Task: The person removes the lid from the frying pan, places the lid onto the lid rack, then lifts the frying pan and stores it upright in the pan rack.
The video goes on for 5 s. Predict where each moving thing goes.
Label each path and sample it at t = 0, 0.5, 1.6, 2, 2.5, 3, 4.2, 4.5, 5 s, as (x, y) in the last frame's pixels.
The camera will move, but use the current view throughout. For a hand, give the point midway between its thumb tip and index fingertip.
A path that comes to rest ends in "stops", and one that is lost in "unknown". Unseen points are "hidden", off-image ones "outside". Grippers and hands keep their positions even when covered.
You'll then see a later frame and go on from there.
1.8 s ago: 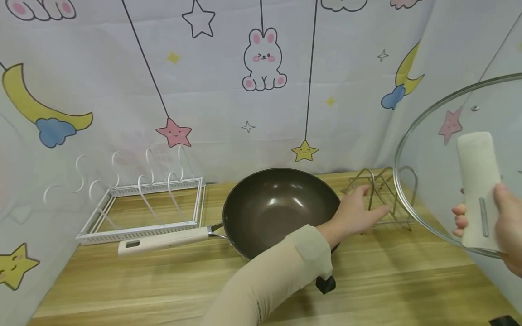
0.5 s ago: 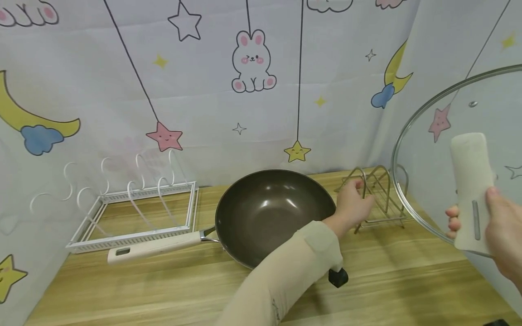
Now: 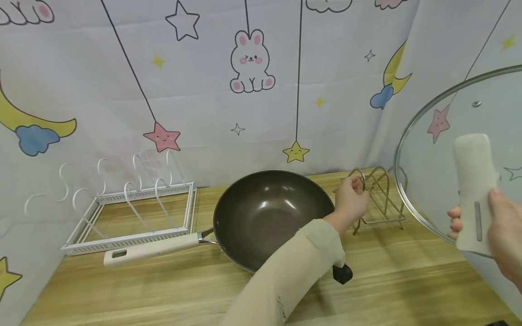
glass lid with cream handle: (476, 163) (474, 165) (471, 168) (472, 170) (469, 171) hidden (460, 179) (460, 178) (450, 172)
left hand: (357, 184) (358, 183) (360, 178) (358, 174) (361, 178) (360, 178) (360, 175) (360, 175) (357, 178)
right hand: (472, 189) (469, 192) (463, 195) (461, 199) (453, 197) unknown

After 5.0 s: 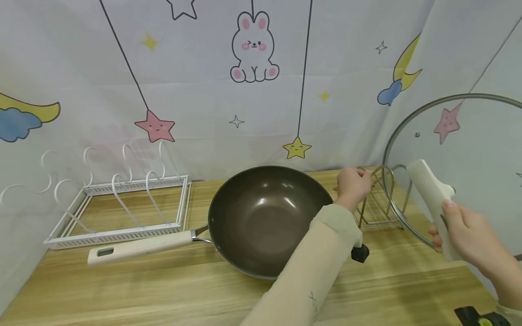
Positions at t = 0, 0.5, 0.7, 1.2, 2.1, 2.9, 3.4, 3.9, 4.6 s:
glass lid with cream handle: (463, 177) (467, 176) (465, 174) (462, 169) (457, 164) (455, 167) (451, 165) (445, 164) (435, 162)
right hand: (430, 208) (435, 201) (432, 198) (431, 190) (423, 178) (420, 179) (415, 179) (410, 181) (400, 183)

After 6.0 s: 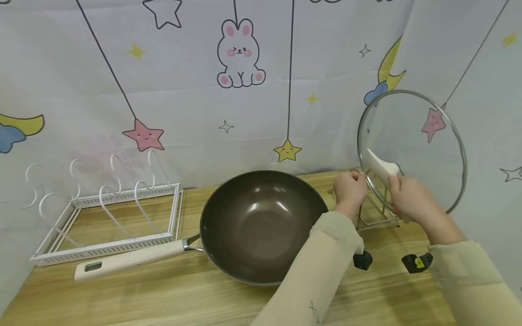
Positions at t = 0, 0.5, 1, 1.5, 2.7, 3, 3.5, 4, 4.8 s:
left hand: (354, 180) (354, 180) (354, 180) (354, 180) (358, 179) (358, 180) (361, 183) (367, 190) (368, 186)
right hand: (382, 185) (381, 185) (381, 186) (384, 182) (388, 186) (389, 189) (389, 191) (389, 193) (387, 195)

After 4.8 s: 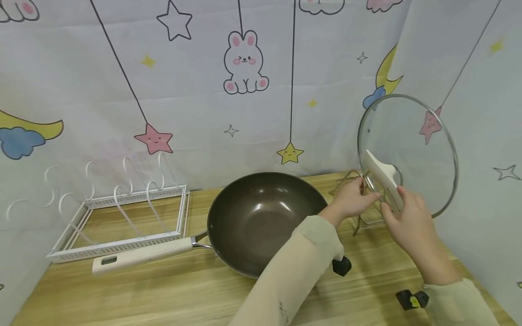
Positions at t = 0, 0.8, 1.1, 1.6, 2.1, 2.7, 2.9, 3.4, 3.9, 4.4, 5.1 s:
left hand: (367, 186) (366, 187) (363, 189) (364, 193) (363, 198) (354, 202) (353, 202) (345, 203) (336, 209) (329, 213) (318, 218)
right hand: (385, 193) (383, 195) (381, 196) (378, 200) (376, 204) (365, 212) (360, 214) (355, 214) (349, 218) (340, 219) (327, 223)

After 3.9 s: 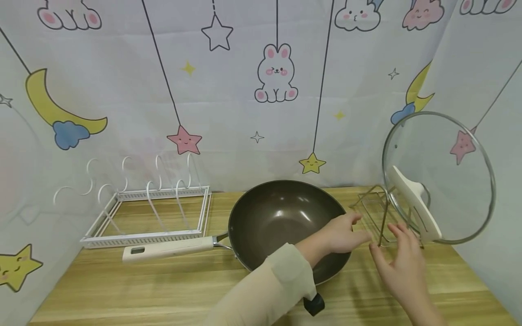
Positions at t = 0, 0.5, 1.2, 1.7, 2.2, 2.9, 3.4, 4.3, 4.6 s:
left hand: (361, 222) (353, 226) (341, 229) (334, 230) (325, 229) (312, 228) (304, 228) (281, 226) (274, 227)
right hand: (373, 232) (364, 233) (350, 236) (343, 237) (338, 240) (332, 244) (327, 245) (321, 250) (320, 252)

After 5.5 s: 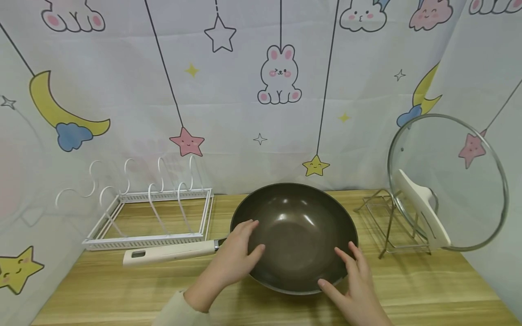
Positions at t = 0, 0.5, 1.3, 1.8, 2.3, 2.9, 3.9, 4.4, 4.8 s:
dark frying pan with cream handle: (294, 239) (294, 239) (294, 239) (294, 239) (294, 239) (294, 238) (293, 229) (293, 224) (292, 221)
left hand: (257, 231) (243, 227) (223, 233) (210, 241) (192, 247) (192, 248) (195, 243) (198, 242) (200, 243)
right hand: (321, 261) (319, 262) (320, 262) (325, 260) (334, 262) (342, 253) (340, 239) (339, 232) (339, 228)

